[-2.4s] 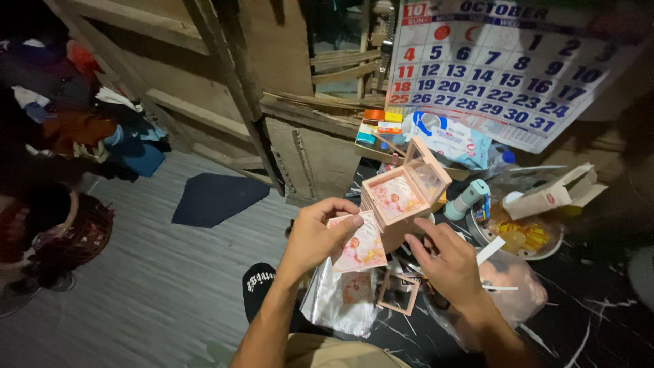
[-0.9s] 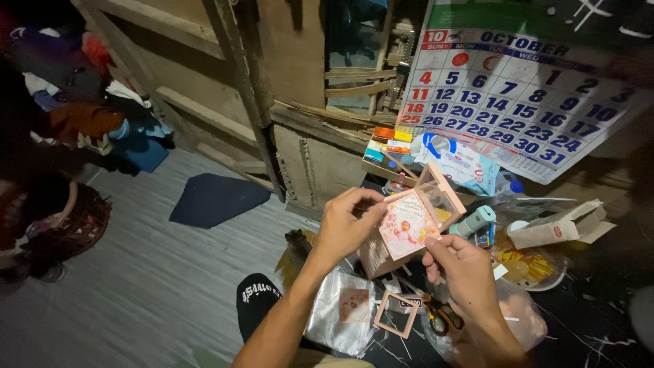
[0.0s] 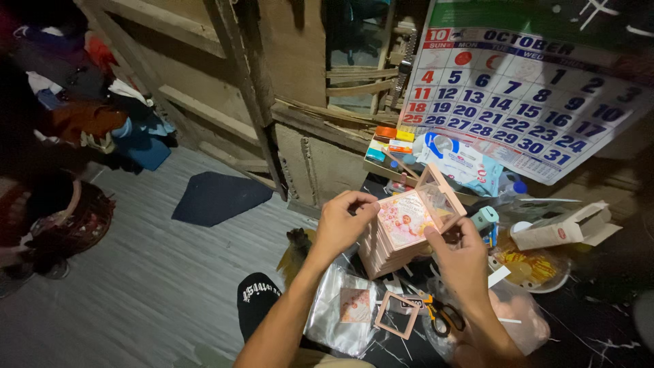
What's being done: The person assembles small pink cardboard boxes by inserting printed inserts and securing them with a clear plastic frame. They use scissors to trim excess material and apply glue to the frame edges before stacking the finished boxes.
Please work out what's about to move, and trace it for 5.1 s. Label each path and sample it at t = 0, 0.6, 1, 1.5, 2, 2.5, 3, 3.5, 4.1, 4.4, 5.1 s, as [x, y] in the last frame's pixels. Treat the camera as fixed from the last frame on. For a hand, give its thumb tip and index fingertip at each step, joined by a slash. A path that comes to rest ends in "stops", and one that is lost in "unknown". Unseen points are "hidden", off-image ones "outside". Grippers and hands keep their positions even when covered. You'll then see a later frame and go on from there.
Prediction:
pink hinged display frame box: [424, 211] [423, 212] [422, 213] [423, 215] [422, 215] [423, 215] [422, 212] [422, 212] [422, 215] [422, 214] [407, 221]
left hand: [376, 206]/[373, 200] [376, 209]/[373, 205] [375, 211]/[373, 208] [374, 213]/[373, 212] [375, 213]/[373, 212] [376, 213]/[374, 212] [385, 237]/[371, 208] [394, 243]/[377, 206] [393, 240]/[376, 207] [399, 259]/[367, 199] [404, 268]/[368, 198]
right hand: [428, 230]/[436, 224] [428, 233]/[439, 220] [432, 229]/[439, 223] [431, 227]/[438, 219] [431, 232]/[440, 224] [432, 232]/[439, 220] [449, 235]/[451, 219] [445, 235]/[450, 222] [437, 234]/[443, 220] [448, 238]/[458, 213] [436, 241]/[444, 231]

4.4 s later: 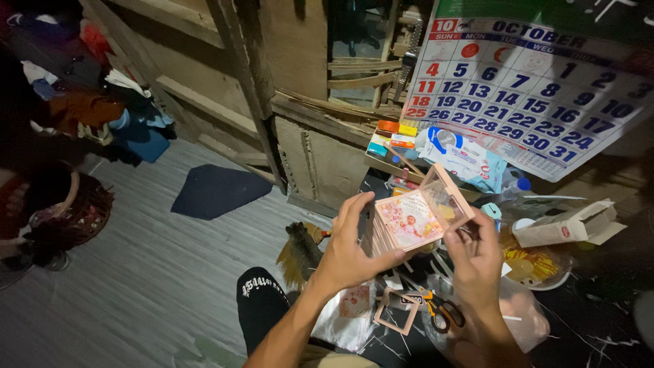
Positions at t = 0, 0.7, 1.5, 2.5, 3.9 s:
pink hinged display frame box: [425, 211] [412, 218] stops
left hand: [400, 255]/[369, 194] [406, 265]/[370, 194] [405, 262]/[391, 221] [405, 265]/[375, 201] [402, 265]/[380, 210]
right hand: [451, 235]/[461, 210] [438, 238]/[446, 228] [426, 244]/[432, 235] [418, 250]/[421, 241] [415, 257]/[412, 243]

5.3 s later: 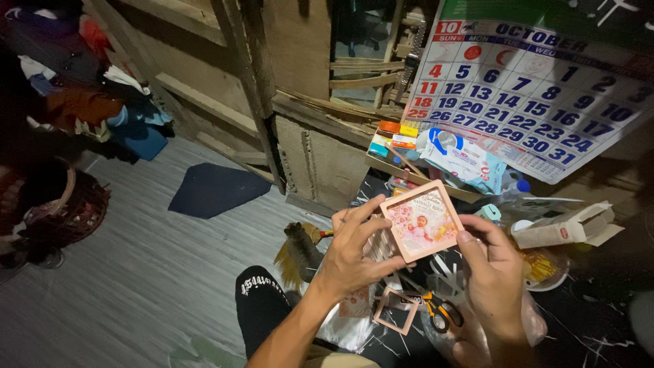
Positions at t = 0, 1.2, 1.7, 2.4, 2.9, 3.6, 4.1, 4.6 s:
pink hinged display frame box: [422, 221] [423, 230] [416, 245] [426, 221] [420, 209] [419, 214] [423, 219] [423, 219]
pink floral printed card: [422, 222] [423, 231] [417, 244] [426, 220] [420, 208] [418, 214] stops
left hand: [405, 266]/[387, 221] [410, 278]/[391, 230] [403, 267]/[391, 248] [407, 256]/[392, 213] [381, 211]/[384, 196] [383, 215]/[382, 199] [364, 230]/[361, 214] [352, 288]/[351, 275]
right hand: [462, 233]/[460, 218] [470, 237]/[461, 221] [461, 233]/[446, 231] [472, 223]/[460, 214] [452, 221]/[449, 207] [447, 230]/[447, 216] [469, 248]/[476, 235] [442, 287]/[440, 282]

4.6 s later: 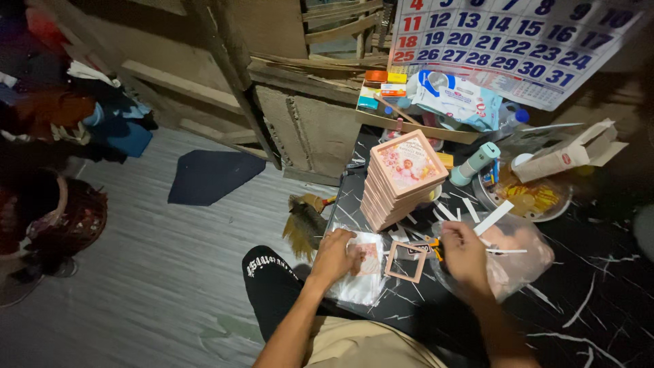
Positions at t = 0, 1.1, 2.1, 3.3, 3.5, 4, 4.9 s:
pink floral printed card: [365, 259] [371, 255] [421, 229] [411, 195] [411, 189] [365, 200] [370, 257]
orange and black scissors: [435, 248] [444, 253] [528, 198] [502, 154] [504, 145] [478, 175] [436, 248]
left hand: [356, 247]/[353, 234] [366, 252]/[362, 251] [393, 240]/[402, 230] [398, 212]/[392, 192] [395, 207]/[383, 180] [351, 212]/[338, 187] [362, 259]/[355, 249]
right hand: [444, 232]/[442, 227] [448, 259]/[453, 252] [468, 231]/[465, 219] [449, 213]/[457, 178] [453, 203]/[459, 173] [464, 202]/[476, 179] [434, 266]/[439, 251]

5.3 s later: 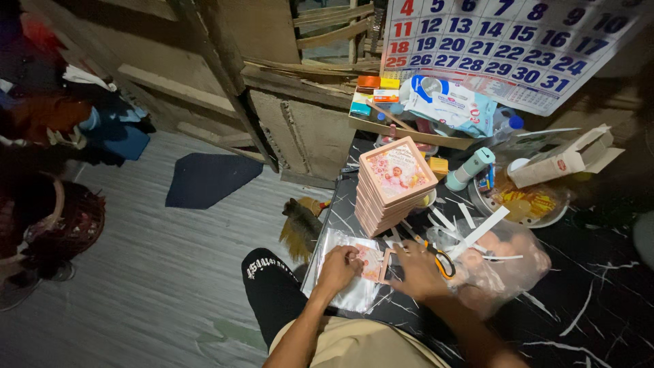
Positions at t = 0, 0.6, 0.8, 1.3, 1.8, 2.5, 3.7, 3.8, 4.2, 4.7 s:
pink hinged display frame box: [393, 268] [401, 279] [423, 285] [440, 265] [408, 241] [415, 215] [405, 129] [405, 145] [424, 139] [422, 137]
left hand: [359, 262]/[355, 254] [385, 266]/[384, 251] [389, 268]/[398, 240] [412, 244]/[408, 175] [408, 244]/[400, 163] [385, 226]/[390, 152] [362, 141]/[365, 123] [366, 133]/[373, 115] [361, 128]/[362, 105] [394, 202]/[346, 130]
right hand: [394, 285]/[396, 245] [396, 302]/[393, 245] [412, 305]/[389, 236] [424, 260]/[423, 182] [420, 252]/[408, 180] [454, 215]/[434, 154] [444, 179]/[443, 94] [450, 155]/[441, 103] [455, 133]/[453, 123] [451, 135]/[459, 127]

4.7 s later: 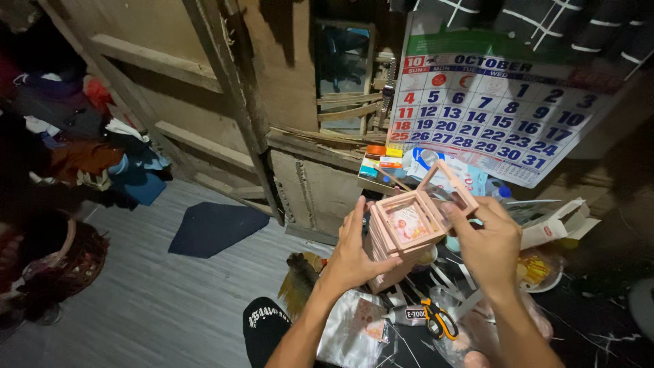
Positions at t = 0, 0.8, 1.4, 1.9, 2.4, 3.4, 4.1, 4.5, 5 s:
pink floral printed card: [371, 320] [371, 320] [371, 320] [374, 326] [377, 331] [410, 327] [387, 223] [398, 228] [401, 228]
orange and black scissors: [434, 314] [434, 314] [434, 314] [434, 314] [440, 308] [448, 322] [469, 292] [499, 234] [486, 226]
left hand: [399, 262]/[358, 196] [401, 261]/[365, 199] [377, 259]/[341, 209] [363, 309]/[356, 304] [372, 335]/[360, 320] [401, 343]/[405, 331] [379, 243]/[368, 204] [385, 245]/[374, 207] [372, 223]/[367, 202]
right hand: [448, 207]/[454, 200] [433, 212]/[439, 205] [420, 250]/[473, 193] [432, 311]/[437, 306] [434, 332]/[443, 329] [441, 329]/[429, 333] [460, 307]/[449, 293] [467, 257]/[472, 236] [452, 243]/[462, 215]

